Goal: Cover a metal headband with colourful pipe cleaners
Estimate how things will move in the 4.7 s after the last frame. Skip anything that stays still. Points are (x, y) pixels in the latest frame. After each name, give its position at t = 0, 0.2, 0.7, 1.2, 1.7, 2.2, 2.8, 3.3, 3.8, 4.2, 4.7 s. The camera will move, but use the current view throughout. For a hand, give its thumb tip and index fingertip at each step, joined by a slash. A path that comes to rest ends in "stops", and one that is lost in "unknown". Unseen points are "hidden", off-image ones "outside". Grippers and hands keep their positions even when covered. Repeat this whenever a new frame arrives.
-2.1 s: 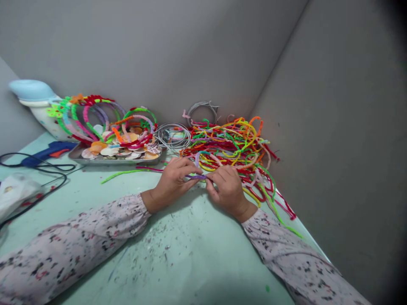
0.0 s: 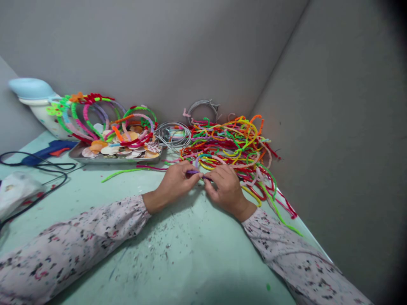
headband wrapped in multicoloured pipe cleaners: (209, 162) (210, 161) (213, 159) (212, 156) (211, 157) (208, 159) (209, 158) (212, 154) stops

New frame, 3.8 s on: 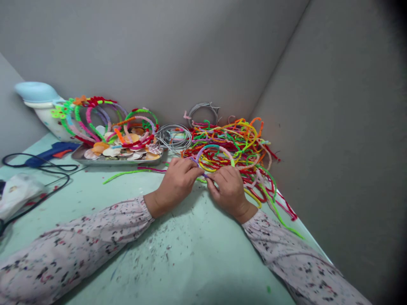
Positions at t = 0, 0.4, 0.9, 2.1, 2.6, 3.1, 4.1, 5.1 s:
left hand: (200, 175)/(203, 173) (199, 175)/(201, 175) (199, 174)/(200, 175) (199, 173)/(202, 171) (200, 168)/(196, 167) (198, 174)/(198, 169) (204, 177)/(203, 174) (205, 175)/(201, 180)

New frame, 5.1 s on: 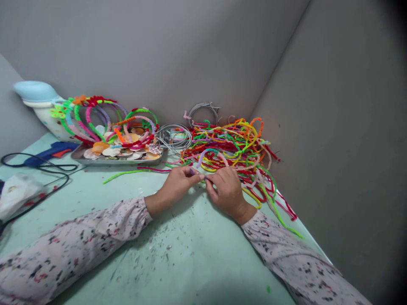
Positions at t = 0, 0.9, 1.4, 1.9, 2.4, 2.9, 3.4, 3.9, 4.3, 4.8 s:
left hand: (206, 175)/(201, 180) (202, 178)/(196, 183) (203, 178)/(199, 182) (198, 175)/(202, 170) (199, 177)/(200, 177) (200, 178)/(198, 179) (201, 178)/(197, 180) (200, 175)/(201, 173) (201, 176)/(200, 177) (200, 178)/(198, 181)

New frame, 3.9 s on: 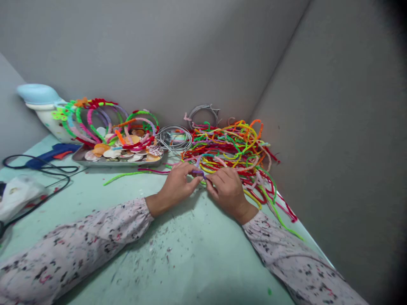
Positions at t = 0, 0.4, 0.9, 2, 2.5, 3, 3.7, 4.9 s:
headband wrapped in multicoloured pipe cleaners: (211, 162) (211, 164) (213, 161) (212, 162) (215, 158) (216, 156) (217, 156) (215, 159)
left hand: (200, 177)/(201, 175) (201, 178)/(200, 179) (200, 179)/(198, 182) (200, 178)/(207, 178) (200, 177)/(207, 177) (200, 177)/(206, 177) (200, 177)/(202, 177) (200, 179)/(199, 182)
right hand: (208, 181)/(208, 180) (206, 183)/(206, 182) (205, 186)/(207, 188) (209, 181)/(208, 180) (209, 181)/(208, 181) (209, 181)/(209, 182) (208, 182)/(209, 182) (207, 183)/(209, 185)

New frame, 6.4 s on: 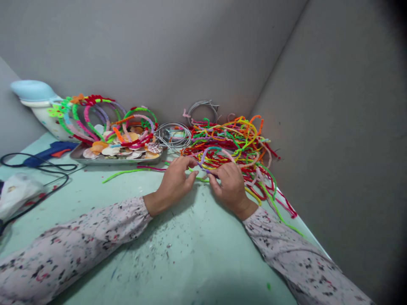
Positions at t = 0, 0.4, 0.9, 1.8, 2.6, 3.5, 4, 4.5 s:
left hand: (196, 171)/(197, 167) (202, 174)/(201, 163) (205, 174)/(203, 176) (202, 177)/(195, 182) (199, 175)/(197, 182) (201, 178)/(194, 183) (199, 182)/(205, 174) (202, 179)/(200, 178)
right hand: (210, 175)/(211, 175) (209, 177)/(209, 177) (210, 177)/(209, 177) (207, 178)/(209, 181) (206, 180)/(206, 180) (206, 182)/(203, 179) (209, 178)/(208, 179) (208, 179)/(207, 179)

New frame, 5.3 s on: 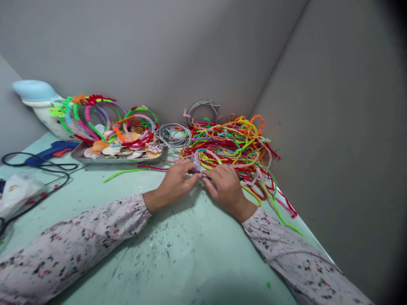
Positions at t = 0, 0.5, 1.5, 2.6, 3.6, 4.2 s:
headband wrapped in multicoloured pipe cleaners: (208, 158) (212, 154) (212, 148) (219, 150) stops
left hand: (200, 175)/(198, 178) (199, 174)/(197, 178) (199, 177)/(195, 181) (200, 174)/(201, 169) (199, 174)/(201, 175) (199, 174)/(198, 178)

